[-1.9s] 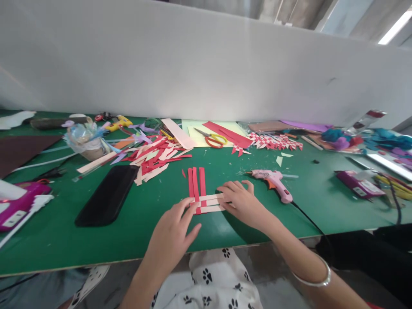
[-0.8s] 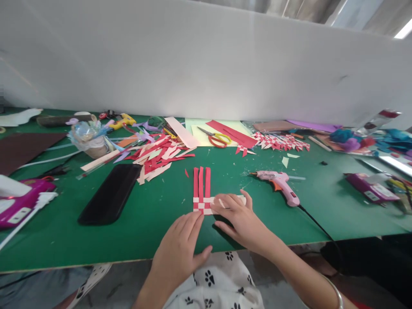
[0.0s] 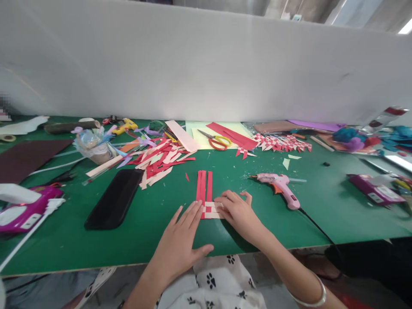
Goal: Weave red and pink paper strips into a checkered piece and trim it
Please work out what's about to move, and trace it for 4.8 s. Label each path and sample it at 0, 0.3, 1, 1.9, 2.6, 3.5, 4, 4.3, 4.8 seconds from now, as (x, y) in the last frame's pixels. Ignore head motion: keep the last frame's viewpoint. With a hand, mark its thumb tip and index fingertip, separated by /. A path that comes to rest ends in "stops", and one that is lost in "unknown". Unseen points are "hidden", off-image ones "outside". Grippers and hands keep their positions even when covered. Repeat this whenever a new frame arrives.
pink hot glue gun: (279, 185) (279, 185) (279, 181) (244, 193) (236, 194) (251, 195) (270, 198) (278, 199) (288, 185)
left hand: (213, 246)/(208, 208) (214, 247)/(207, 209) (199, 198)/(202, 206) stops
right hand: (223, 205)/(215, 204) (225, 202)/(225, 206) (268, 187)/(267, 186) (244, 208)/(252, 194) (241, 207)/(245, 197) (262, 208)/(262, 198) (279, 212)/(280, 203) (287, 213)/(288, 204) (288, 196)/(296, 190)

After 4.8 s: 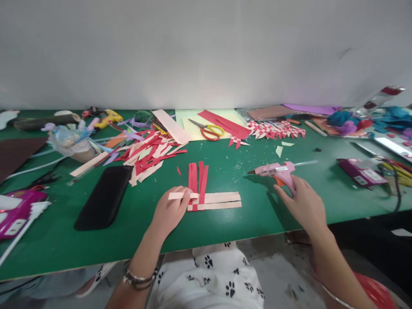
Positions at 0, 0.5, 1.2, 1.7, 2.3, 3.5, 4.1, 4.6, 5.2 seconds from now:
pink hot glue gun: (279, 174) (270, 174) stops
left hand: (189, 191)/(192, 200) (189, 193)/(192, 200) (189, 193)/(192, 201) (189, 193)/(191, 202) (189, 192)/(193, 201) (193, 198)/(201, 195) (197, 204)/(200, 194) (197, 205)/(199, 194) (202, 212)/(206, 197)
right hand: (277, 186)/(286, 179) (206, 175)/(200, 160) (207, 174)/(197, 162) (200, 174)/(193, 171) (198, 176)/(194, 172) (200, 168)/(192, 167) (196, 199)/(197, 195) (224, 191)/(222, 187) (238, 193)/(233, 190)

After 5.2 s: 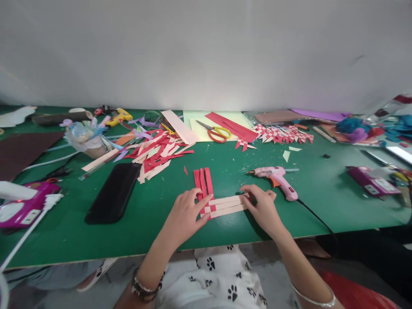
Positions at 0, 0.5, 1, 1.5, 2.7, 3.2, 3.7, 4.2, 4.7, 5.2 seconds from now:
red and pink woven paper strips: (210, 204) (210, 205) (210, 204) (210, 204) (213, 203) (214, 205) (212, 205) (212, 206) (211, 206) (200, 201)
left hand: (207, 212)/(212, 197) (207, 211)/(211, 197) (207, 212)/(211, 198) (209, 212)/(213, 200) (242, 219)/(241, 196) (222, 222)/(221, 201) (209, 216)/(211, 208) (208, 219)/(208, 203) (207, 219)/(206, 207) (193, 211)/(195, 201)
right hand: (244, 195)/(239, 192) (244, 195)/(239, 193) (246, 193)/(242, 190) (251, 205)/(244, 201) (244, 215)/(237, 203) (235, 218)/(232, 200) (226, 219)/(224, 202) (239, 209)/(235, 196) (214, 220)/(212, 203) (271, 185)/(274, 178)

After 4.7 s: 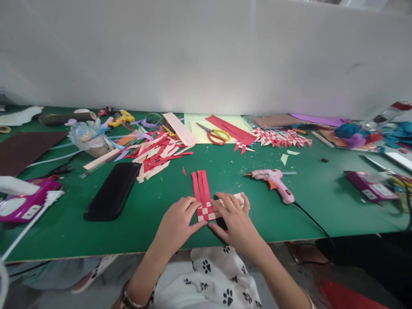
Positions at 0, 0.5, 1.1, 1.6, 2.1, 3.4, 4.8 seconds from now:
red and pink woven paper strips: (208, 207) (198, 202) (198, 201) (201, 198) (205, 191) (203, 189) (208, 187)
pink hot glue gun: (274, 181) (272, 179) (270, 178) (263, 155) (249, 140) (241, 146) (240, 147)
left hand: (204, 220)/(203, 207) (191, 211)/(193, 201) (196, 174)/(196, 162) (202, 203)/(202, 182) (208, 174)/(214, 164) (199, 170)/(197, 175) (206, 181)/(208, 158)
right hand: (210, 221)/(209, 204) (268, 188)/(271, 181) (278, 187)/(277, 188) (269, 165)/(267, 163) (251, 146)/(249, 146) (245, 154)/(244, 149) (244, 156)/(244, 149)

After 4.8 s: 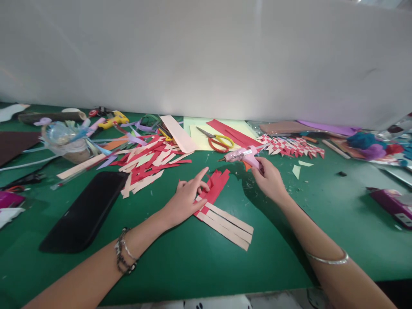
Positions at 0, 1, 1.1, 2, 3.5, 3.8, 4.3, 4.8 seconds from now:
pink hot glue gun: (247, 156) (250, 155) (252, 155) (231, 175) (227, 178) (230, 175) (235, 171) (239, 166)
left hand: (206, 198)/(210, 169) (205, 199)/(210, 202) (205, 198)/(208, 202) (195, 210)/(200, 213) stops
right hand: (253, 167)/(251, 159) (256, 166)/(254, 159) (257, 165)/(255, 159) (237, 188)/(236, 175) (238, 186)/(235, 176) (241, 183)/(237, 174) (244, 179)/(242, 171) (248, 175)/(246, 168)

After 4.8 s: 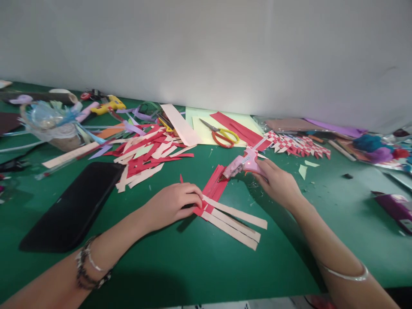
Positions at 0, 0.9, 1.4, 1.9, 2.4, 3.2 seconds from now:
pink hot glue gun: (245, 163) (252, 158) (254, 157) (276, 157) (276, 162) (292, 148)
right hand: (254, 173)/(252, 165) (260, 168)/(260, 159) (261, 167)/(261, 159) (276, 166)/(282, 166) (275, 168)/(283, 159) (295, 162)/(292, 168)

